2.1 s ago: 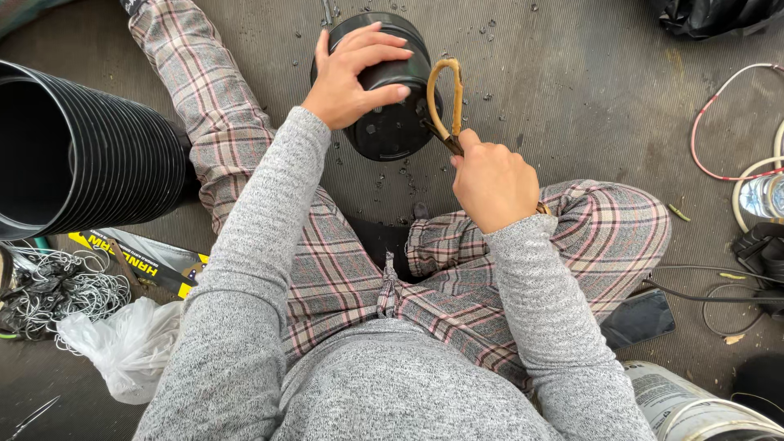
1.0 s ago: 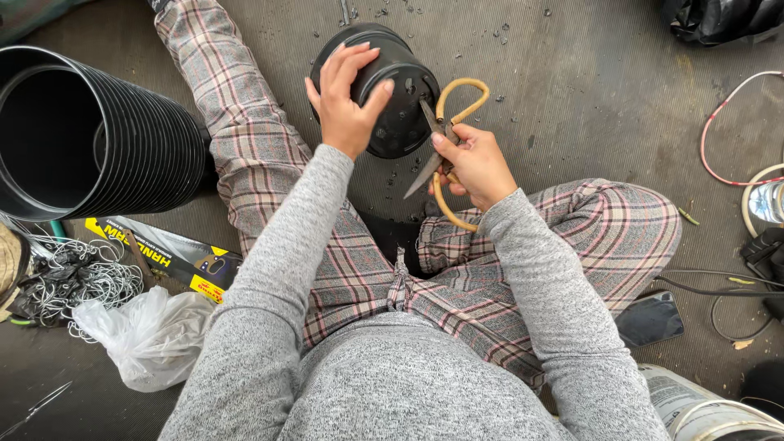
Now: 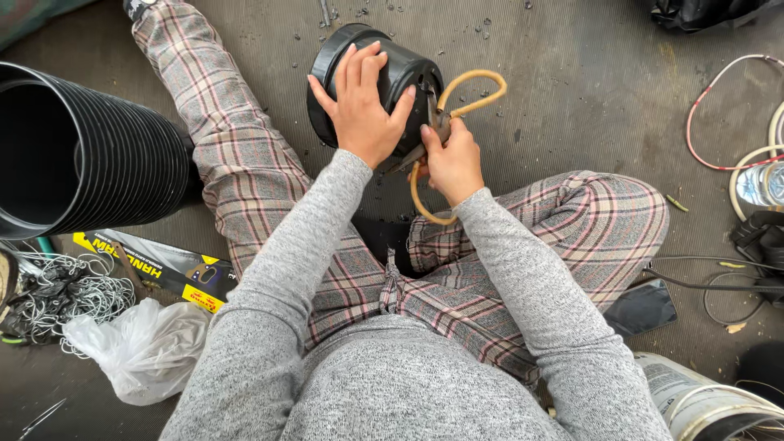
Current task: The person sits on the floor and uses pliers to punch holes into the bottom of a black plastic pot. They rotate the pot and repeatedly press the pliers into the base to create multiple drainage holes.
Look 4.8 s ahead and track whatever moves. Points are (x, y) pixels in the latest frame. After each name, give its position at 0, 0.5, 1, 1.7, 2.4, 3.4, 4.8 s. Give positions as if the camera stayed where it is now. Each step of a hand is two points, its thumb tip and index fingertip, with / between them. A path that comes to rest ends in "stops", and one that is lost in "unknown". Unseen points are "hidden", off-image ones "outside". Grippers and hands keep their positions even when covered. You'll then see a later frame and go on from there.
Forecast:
black plastic pot: (377, 96) (377, 82) (380, 96) (379, 81) (379, 57) (385, 64) (373, 92)
scissors with tan loop handles: (436, 130) (451, 107) (447, 136) (448, 116) (465, 117) (450, 119) (439, 130)
left hand: (408, 91)/(384, 60) (404, 73)/(381, 37) (413, 109)/(391, 73) (413, 79)/(395, 39) (409, 18)/outside (425, 49)/(410, 18) (404, 76)/(408, 63)
right hand: (424, 129)/(433, 138) (445, 120)/(460, 113) (453, 119)/(441, 132) (442, 129)/(456, 116) (459, 128)/(471, 114) (450, 136)/(463, 125) (435, 118)/(431, 131)

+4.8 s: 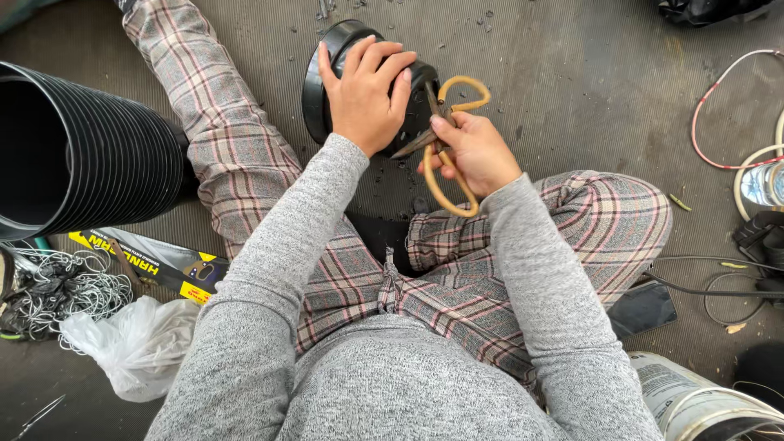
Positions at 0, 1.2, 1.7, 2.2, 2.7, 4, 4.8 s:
black plastic pot: (372, 88) (366, 69) (368, 72) (369, 70) (366, 66) (363, 71) (378, 80)
scissors with tan loop handles: (440, 127) (446, 81) (446, 106) (437, 102) (450, 79) (459, 107) (454, 115)
left hand: (403, 72)/(409, 58) (392, 40)/(394, 25) (395, 48)/(395, 30) (401, 39)/(401, 21) (396, 26)/(398, 13) (383, 39)/(386, 21) (418, 69)/(418, 48)
right hand: (435, 115)/(431, 128) (449, 92)/(452, 77) (442, 112)/(444, 111) (429, 110)/(444, 96) (446, 89)/(455, 69) (453, 118)/(467, 102) (450, 130)/(462, 113)

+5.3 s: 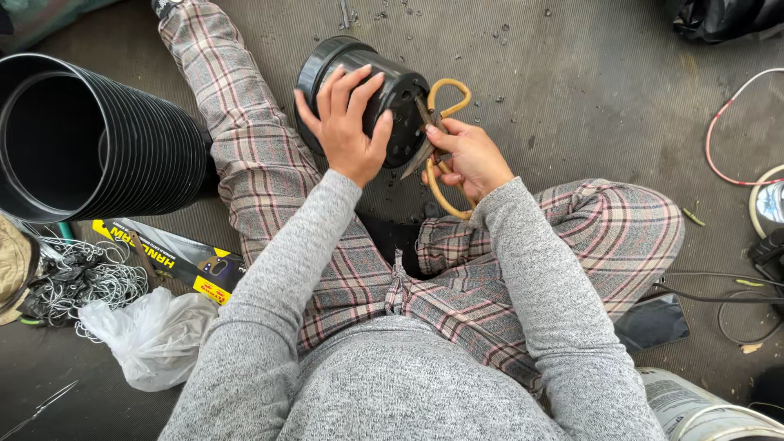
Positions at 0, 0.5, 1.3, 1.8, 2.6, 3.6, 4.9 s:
black plastic pot: (364, 100) (368, 101) (373, 82) (397, 83) (380, 100) (364, 78) (367, 79)
scissors with tan loop handles: (435, 132) (442, 121) (433, 128) (456, 127) (437, 148) (464, 131) (454, 142)
left hand: (391, 114)/(380, 81) (375, 61)/(372, 48) (380, 95)/(352, 64) (398, 25)/(416, 18) (374, 74)/(372, 53) (373, 35)/(376, 24) (378, 39)/(385, 28)
right hand: (435, 124)/(425, 133) (434, 130)/(436, 114) (430, 126)/(420, 129) (455, 140)/(457, 123) (432, 145)/(432, 158) (456, 145)/(471, 133) (448, 154)/(462, 138)

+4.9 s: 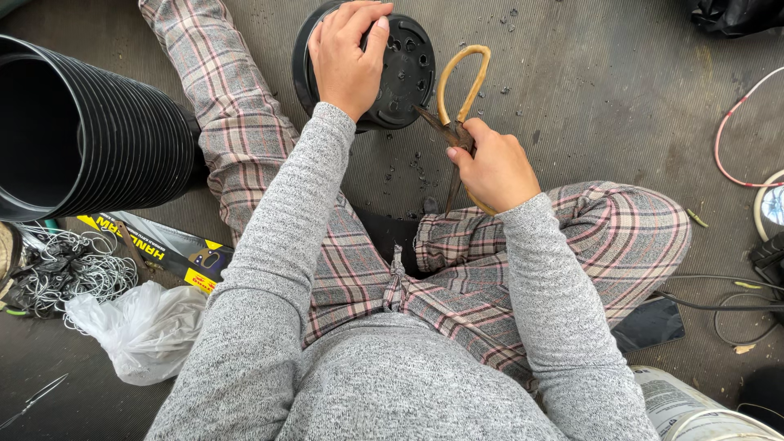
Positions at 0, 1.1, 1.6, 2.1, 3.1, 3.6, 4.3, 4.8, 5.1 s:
black plastic pot: (368, 66) (373, 68) (368, 70) (355, 74) (364, 105) (365, 122) (372, 120) (367, 96) (368, 92)
scissors with tan loop handles: (458, 136) (450, 139) (438, 141) (432, 142) (437, 130) (434, 148) (436, 146) (445, 130) (485, 104)
left hand: (380, 23)/(387, 10) (398, 36)/(404, 19) (388, 41)/(393, 21) (383, 101)/(366, 65) (372, 86)/(376, 64) (376, 132)/(367, 96) (391, 114)/(384, 94) (396, 46)/(404, 50) (394, 40)/(407, 47)
right hand: (451, 149)/(466, 132) (450, 155)/(463, 143) (430, 149)/(440, 146) (435, 120)/(422, 132) (426, 136)/(432, 137) (424, 142)/(423, 151) (441, 128)/(424, 140) (439, 130)/(436, 136) (468, 104)/(486, 94)

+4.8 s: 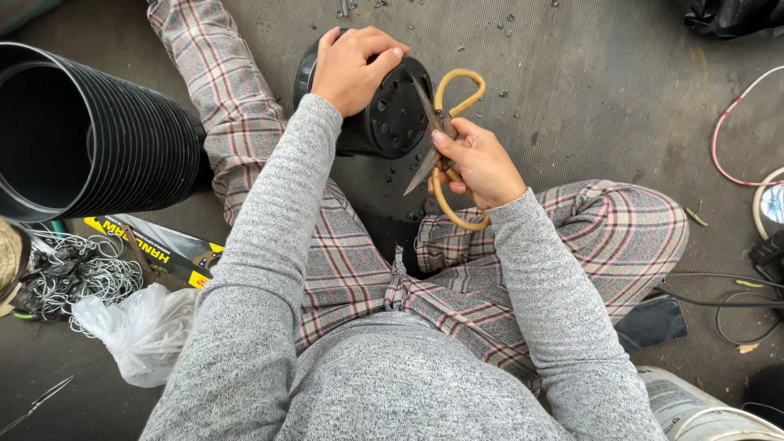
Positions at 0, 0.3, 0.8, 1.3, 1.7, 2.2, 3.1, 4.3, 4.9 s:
black plastic pot: (368, 100) (369, 96) (380, 99) (379, 99) (380, 100) (378, 103) (359, 93) outside hidden
scissors with tan loop handles: (443, 132) (483, 107) (473, 124) stops
left hand: (395, 51)/(403, 55) (393, 46)/(406, 52) (419, 58)/(430, 67) (421, 60)/(431, 73) (423, 70)/(431, 77) (415, 72)/(426, 78) (348, 39)/(297, 26) outside (602, 188)/(634, 159)
right hand: (438, 132)/(435, 138) (466, 107)/(484, 97) (462, 120)/(489, 100) (438, 99)/(443, 91) (439, 93)/(443, 89) (434, 88)/(440, 93) (403, 125)/(409, 103) (479, 92)/(470, 82) outside

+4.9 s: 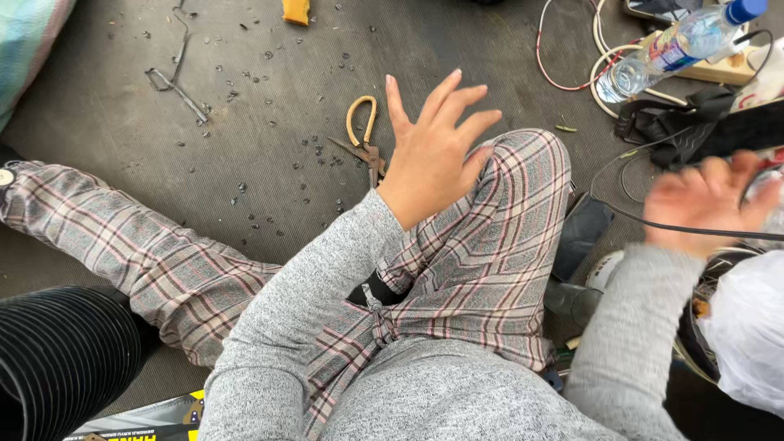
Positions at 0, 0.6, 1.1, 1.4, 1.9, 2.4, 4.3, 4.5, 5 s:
scissors with tan loop handles: (371, 157) (371, 157) (371, 157) (371, 157) (371, 157) (371, 157) (365, 165) (366, 157) (382, 131)
black plastic pot: outside outside outside outside outside outside (259, 187) (299, 185) (295, 164)
left hand: (488, 151)/(495, 118) (490, 168)/(495, 136) (468, 163)/(470, 130) (453, 165)/(454, 134) (464, 177)/(464, 145) (324, 198)/(302, 165) (159, 119)/(185, 132) (260, 107)/(258, 122) (266, 99)/(236, 106)
right hand: (778, 175)/(750, 152) (680, 154)/(758, 119) (683, 146)/(748, 119) (708, 129)/(753, 117) (646, 382)/(656, 344) (393, 174)/(394, 135) (363, 172)/(376, 165) (342, 142)/(368, 159) (381, 134)/(392, 133)

